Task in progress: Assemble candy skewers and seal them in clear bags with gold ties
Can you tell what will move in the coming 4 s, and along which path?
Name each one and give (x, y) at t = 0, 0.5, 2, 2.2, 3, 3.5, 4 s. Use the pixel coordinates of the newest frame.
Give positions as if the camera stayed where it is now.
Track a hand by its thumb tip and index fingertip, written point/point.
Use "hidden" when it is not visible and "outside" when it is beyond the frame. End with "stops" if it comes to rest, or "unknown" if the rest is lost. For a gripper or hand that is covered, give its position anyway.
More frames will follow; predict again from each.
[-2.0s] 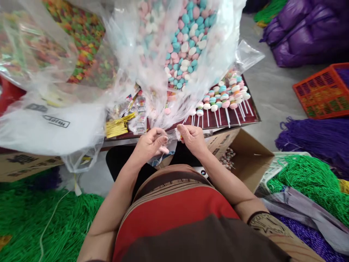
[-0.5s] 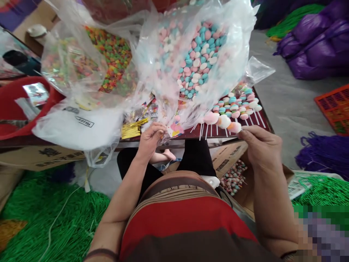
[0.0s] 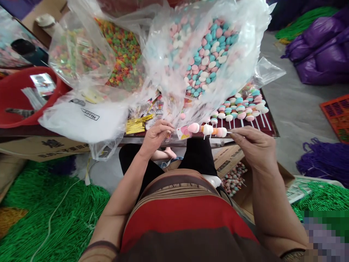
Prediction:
pink and white candy skewer: (207, 130) (202, 137) (185, 118) (173, 120) (171, 107) (170, 112) (169, 115)
clear printed candy bag: (179, 132) (182, 139) (185, 117) (172, 120) (170, 105) (170, 112) (169, 115)
left hand: (171, 131)/(173, 132) (178, 135)/(179, 136) (195, 146)/(193, 137) (173, 123)/(175, 114) (184, 129)/(182, 132) (166, 119)/(179, 118) (181, 131)/(182, 139)
right hand: (229, 132)/(227, 132) (224, 136)/(223, 138) (201, 135)/(198, 141) (195, 137)/(190, 140) (184, 141)/(186, 121) (179, 140)/(174, 144) (183, 141)/(180, 141)

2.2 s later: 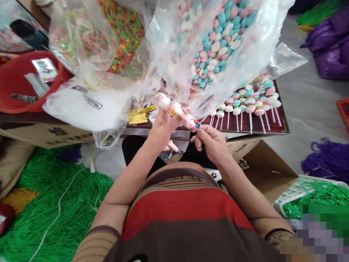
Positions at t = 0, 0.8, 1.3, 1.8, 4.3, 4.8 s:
pink and white candy skewer: (177, 111) (175, 96) (174, 102) (173, 106) (165, 103) (163, 103)
clear printed candy bag: (176, 110) (174, 95) (174, 102) (173, 106) (165, 103) (163, 103)
left hand: (177, 113)/(179, 104) (188, 120)/(185, 124) (170, 108)/(183, 109) (185, 122)/(186, 131) (161, 118)/(164, 124) (162, 117)/(163, 125)
right hand: (199, 129)/(193, 132) (187, 133)/(191, 112) (182, 132)/(177, 136) (186, 133)/(183, 133) (166, 120)/(167, 124) (164, 121)/(165, 124)

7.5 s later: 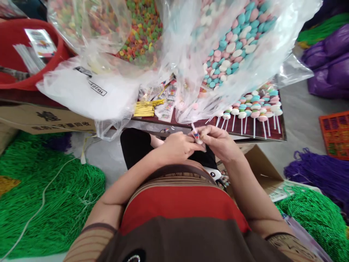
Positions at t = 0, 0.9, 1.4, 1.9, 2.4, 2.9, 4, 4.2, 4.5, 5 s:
clear printed candy bag: hidden (170, 93) (174, 96) (187, 118) (193, 128) (193, 127) (185, 116) stops
blue, white and pink candy skewer: hidden hidden hidden hidden hidden hidden (255, 107) (257, 107) (262, 103) (232, 112)
left hand: (195, 149)/(204, 154) (166, 92)/(166, 93) (170, 109)/(171, 104) (183, 123)/(181, 122) (190, 125)/(179, 133) (186, 118)/(179, 129) (179, 106)/(173, 125) (179, 107)/(173, 124) (176, 108)/(172, 123) (174, 109)/(170, 123)
right hand: (201, 136)/(203, 138) (237, 159)/(234, 159) (221, 120)/(207, 121) (195, 113)/(199, 116) (206, 116)/(206, 133) (206, 117)/(204, 133) (250, 119)/(252, 117) (256, 121)/(249, 126) (262, 120)/(260, 118) (247, 125)/(245, 122)

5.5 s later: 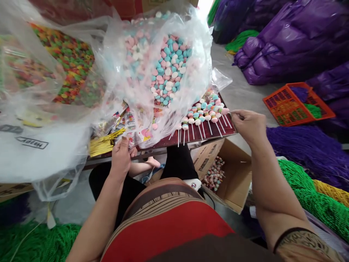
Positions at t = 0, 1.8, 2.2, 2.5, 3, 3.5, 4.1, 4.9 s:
clear printed candy bag: (140, 137) (140, 139) (142, 135) (146, 135) (160, 146) (140, 148) (144, 162) (140, 150)
blue, white and pink candy skewer: (218, 108) hidden (213, 102) (213, 105) (173, 135) (158, 146) (149, 151) (179, 140)
left hand: (126, 134)/(129, 147) (129, 136)/(129, 148) (132, 137)/(130, 145) (135, 138)/(135, 141) (150, 144)/(152, 134) (150, 146)/(148, 135) (142, 146)/(144, 137) (125, 149)/(125, 150)

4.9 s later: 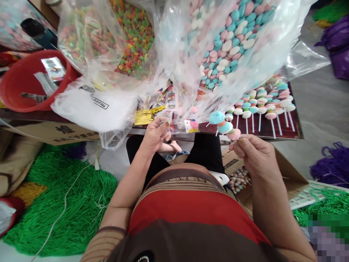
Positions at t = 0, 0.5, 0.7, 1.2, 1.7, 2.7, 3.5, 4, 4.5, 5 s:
clear printed candy bag: (182, 126) (180, 126) (181, 126) (182, 127) (183, 129) (185, 129) (184, 132) (168, 117) (159, 91) (151, 97)
blue, white and pink candy skewer: (225, 127) (220, 128) (214, 129) (212, 129) (213, 131) (215, 131) (203, 133) (192, 126) (182, 123) (175, 125)
left hand: (171, 121)/(167, 123) (169, 118)/(166, 128) (169, 120)/(167, 127) (171, 121)/(170, 130) (173, 122)/(171, 131) (176, 122)/(172, 131) (175, 120)/(171, 130) (132, 102)/(166, 93) (172, 100)/(175, 106) (164, 108)/(169, 105)
right hand: (239, 138)/(233, 140) (236, 138)/(229, 138) (234, 136)/(227, 137) (232, 136)/(226, 137) (231, 136)/(229, 137) (231, 137)/(230, 136) (224, 136)/(220, 137) (208, 136)/(206, 136) (196, 136)/(192, 136) (190, 138)/(187, 137)

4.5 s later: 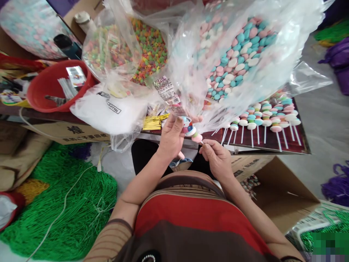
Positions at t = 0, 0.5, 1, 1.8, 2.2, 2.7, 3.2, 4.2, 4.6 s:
clear printed candy bag: (172, 100) (166, 106) (166, 102) (166, 82) hidden hidden hidden (191, 92) (177, 92)
blue, white and pink candy skewer: (190, 130) (184, 131) (188, 139) (199, 135) (197, 152) (196, 161) (196, 132) (194, 104) (183, 99)
left hand: (183, 109)/(184, 114) (178, 116)/(180, 114) unknown
right hand: (203, 144)/(198, 144) (197, 145)/(193, 144) (201, 147)/(196, 154) (214, 165)/(202, 159) (211, 176)/(198, 163) (214, 178)/(196, 171) (207, 166)/(194, 164) (204, 133)/(199, 145) (210, 126)/(201, 132)

